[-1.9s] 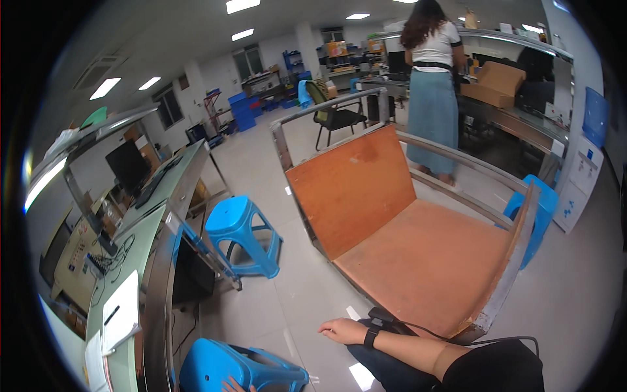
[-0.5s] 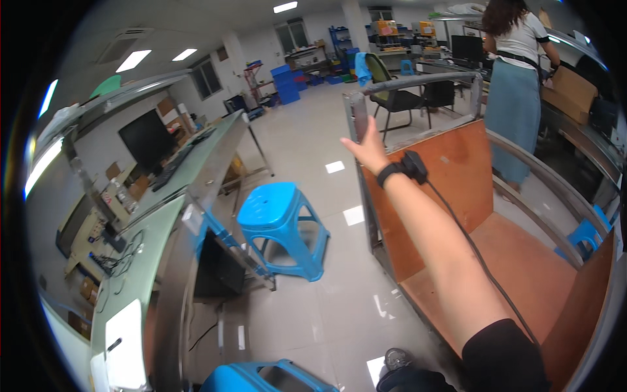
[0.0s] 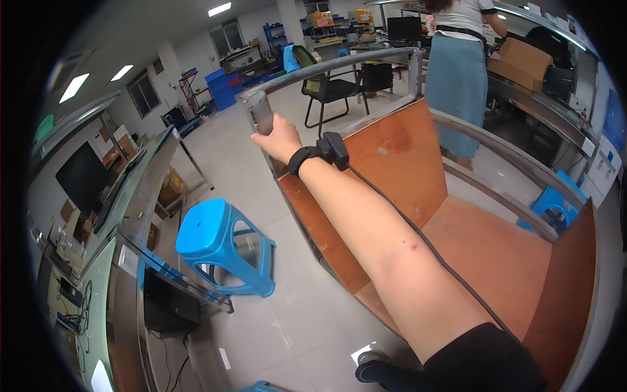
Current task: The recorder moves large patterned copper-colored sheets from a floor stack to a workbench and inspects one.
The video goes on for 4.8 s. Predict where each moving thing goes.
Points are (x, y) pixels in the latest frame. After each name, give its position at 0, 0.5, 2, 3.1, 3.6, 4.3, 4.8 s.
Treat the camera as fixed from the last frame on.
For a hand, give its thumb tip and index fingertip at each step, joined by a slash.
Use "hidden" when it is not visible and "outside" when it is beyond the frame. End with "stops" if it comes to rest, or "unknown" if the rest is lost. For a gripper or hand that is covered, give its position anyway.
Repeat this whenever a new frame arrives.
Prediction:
metal cart with orange wooden panels: (436, 225) (497, 246) (567, 356) (486, 324) (498, 336) stops
blue plastic stool: (263, 387) (263, 387) (263, 387) outside outside outside outside
right hand: (267, 134)/(279, 121) (283, 159)/(296, 139) (498, 246)/(497, 223) (455, 160)/(457, 151) unknown

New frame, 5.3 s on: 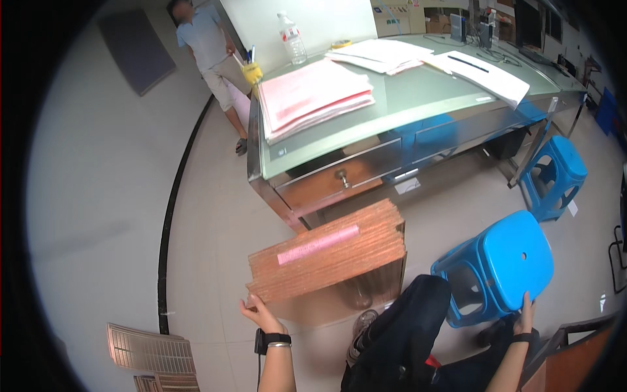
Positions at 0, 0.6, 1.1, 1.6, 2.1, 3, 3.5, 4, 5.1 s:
blue plastic stool: (502, 267) (498, 268) (502, 266) (513, 270) (523, 274) stops
bunch of patterned copper sheets: hidden (332, 296) (337, 306) (343, 305) (371, 298) (432, 256) (475, 249) (477, 244) (454, 275)
left hand: (252, 297)/(245, 299) (252, 305)/(249, 303) (255, 322)/(258, 316) (265, 324)/(264, 319) (284, 320)/(284, 317) (371, 254)/(364, 263) (461, 210)/(446, 215) (457, 209)/(441, 212) (371, 308)/(373, 308)
right hand: (530, 292)/(532, 295) (511, 275)/(522, 262) (502, 278)/(513, 264) unknown

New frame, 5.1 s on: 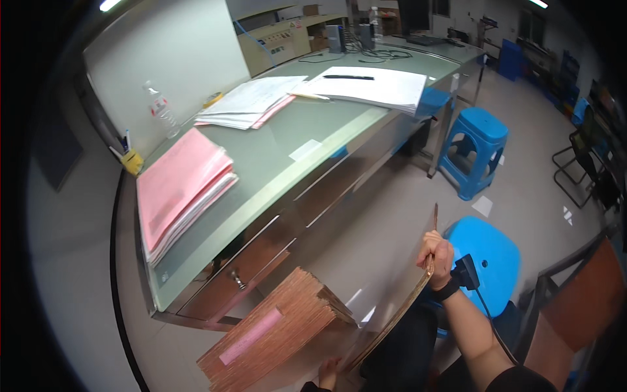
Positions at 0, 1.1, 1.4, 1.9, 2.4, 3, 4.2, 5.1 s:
bunch of patterned copper sheets: (402, 309) (428, 287) (529, 295) (495, 294) (498, 276) (508, 275) (501, 271) (488, 236)
left hand: (336, 360)/(339, 357) (342, 358)/(347, 362) (375, 347)/(395, 354) (397, 327)/(399, 328) (399, 282)/(400, 287) (405, 283)/(410, 298) (397, 276)/(396, 281) (398, 250)/(391, 253)
right hand: (442, 241)/(427, 261) (546, 243)/(519, 268) (610, 296)/(596, 314) (550, 322)/(546, 328) (546, 317)/(543, 310) (547, 311)/(554, 304) (539, 298)/(544, 294) (528, 264)/(524, 260)

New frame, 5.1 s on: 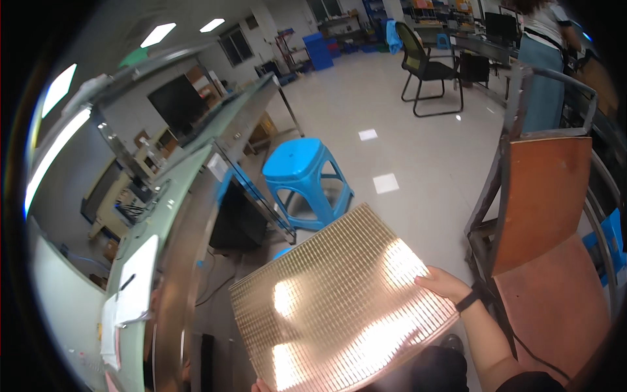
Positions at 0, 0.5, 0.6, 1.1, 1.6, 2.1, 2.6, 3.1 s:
bunch of patterned copper sheets: (338, 304) (335, 303) (337, 301) (341, 281) (358, 217) hidden hidden hidden
left hand: (261, 383)/(265, 381) (261, 381)/(265, 384) (261, 381)/(266, 386) (356, 352)/(350, 353) (427, 260)/(429, 271) (398, 220)/(402, 230) (348, 144)/(350, 153) (337, 114)/(337, 120)
right hand: (418, 280)/(413, 274) (423, 294)/(424, 288) (421, 293)/(424, 283) (508, 314)/(507, 309) (604, 266)/(601, 266) (609, 145)/(607, 144) (470, 107)/(473, 116) (443, 109)/(443, 114)

